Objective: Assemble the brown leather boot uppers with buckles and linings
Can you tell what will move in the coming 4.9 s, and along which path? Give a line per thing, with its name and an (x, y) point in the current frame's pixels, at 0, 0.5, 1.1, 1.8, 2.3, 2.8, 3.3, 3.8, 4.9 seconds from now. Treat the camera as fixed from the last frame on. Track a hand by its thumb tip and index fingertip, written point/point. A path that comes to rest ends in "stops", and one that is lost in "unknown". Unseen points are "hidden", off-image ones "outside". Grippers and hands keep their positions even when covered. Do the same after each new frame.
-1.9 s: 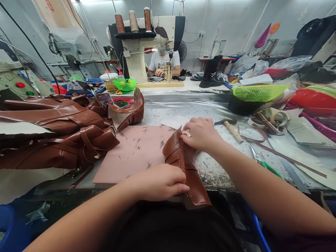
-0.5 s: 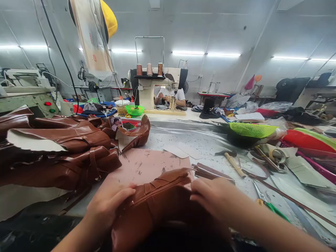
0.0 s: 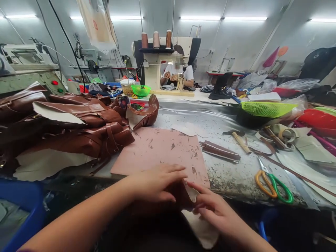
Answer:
brown leather boot upper: (171, 203) (164, 190) (169, 177) (174, 175) (177, 171) (174, 174) (176, 173) (177, 175) (180, 173)
left hand: (170, 201)/(186, 179) (181, 177)/(183, 167) (188, 170)/(186, 167) (184, 165)/(190, 168) (187, 168)/(200, 155) (188, 171)/(208, 151) (190, 169)/(183, 163) (189, 166)/(184, 162) (195, 166)/(190, 164)
right hand: (199, 208)/(198, 218) (185, 186)/(188, 188) (185, 170)/(184, 171) (188, 166)/(187, 170) (196, 161)/(193, 167) (197, 172)/(187, 167) (197, 167)/(197, 158) (201, 178)/(196, 187) (200, 166)/(203, 174)

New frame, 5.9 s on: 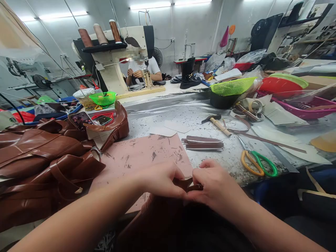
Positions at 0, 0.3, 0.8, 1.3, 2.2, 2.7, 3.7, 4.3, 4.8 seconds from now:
brown leather boot upper: (165, 210) (168, 211) (173, 206) (177, 208) (180, 202) (183, 200) (180, 196) stops
left hand: (187, 200)/(174, 194) (187, 201)/(176, 193) (184, 199)/(179, 195) (189, 204)/(181, 197) (193, 194)/(180, 188) (194, 192)/(181, 186) (192, 188)/(178, 182) stops
right hand: (181, 193)/(199, 191) (193, 201)/(202, 195) (198, 189)/(214, 191) (200, 199)/(197, 186) (210, 182)/(201, 182) (202, 175)/(202, 178) (204, 168)/(203, 170) (204, 162)/(203, 165) (198, 168)/(195, 170)

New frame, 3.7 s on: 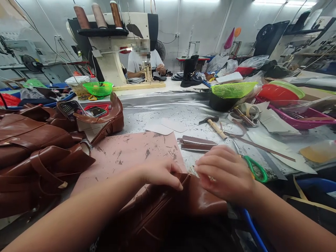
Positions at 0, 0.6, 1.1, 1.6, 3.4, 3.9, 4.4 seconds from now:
brown leather boot upper: (171, 200) (171, 198) (170, 198) (172, 197) (168, 200) (168, 199) (161, 198)
left hand: (184, 191)/(170, 184) (184, 189)/(170, 183) (182, 190)/(170, 183) (182, 189)/(169, 182) (181, 192)/(169, 184) (179, 186)/(170, 182) (177, 174)/(174, 182)
right hand: (199, 171)/(197, 174) (199, 165)/(197, 169) (192, 171)/(189, 173) (197, 168)/(193, 166) (203, 223)/(204, 231) (199, 247)/outside (177, 188)/(177, 189)

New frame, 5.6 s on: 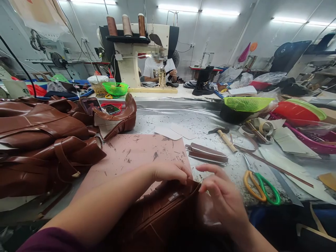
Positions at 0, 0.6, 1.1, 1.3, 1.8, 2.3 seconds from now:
left hand: (184, 185)/(185, 188) (189, 187)/(194, 194) (188, 188)/(191, 192) (188, 187)/(190, 191) (186, 188)/(195, 181) (174, 174)/(179, 167)
right hand: (201, 184)/(196, 189) (198, 196)/(194, 205) (213, 186)/(207, 185) (206, 194)/(197, 174) (193, 200)/(190, 196) (189, 201)/(181, 198)

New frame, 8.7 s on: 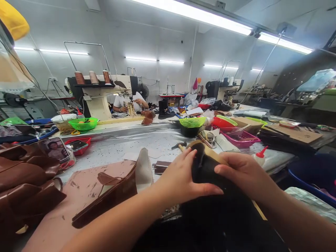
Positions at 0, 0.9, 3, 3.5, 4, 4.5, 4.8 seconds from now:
brown leather boot upper: (121, 190) (121, 190) hidden (99, 215) (75, 230) (83, 219) (45, 227)
black boot lining with tan trim: (215, 203) (177, 193) hidden hidden (118, 180) (109, 193) outside
left hand: (217, 193)/(201, 154) (163, 208)/(169, 182) unknown
right hand: (212, 167)/(226, 178) (195, 174)/(201, 171) unknown

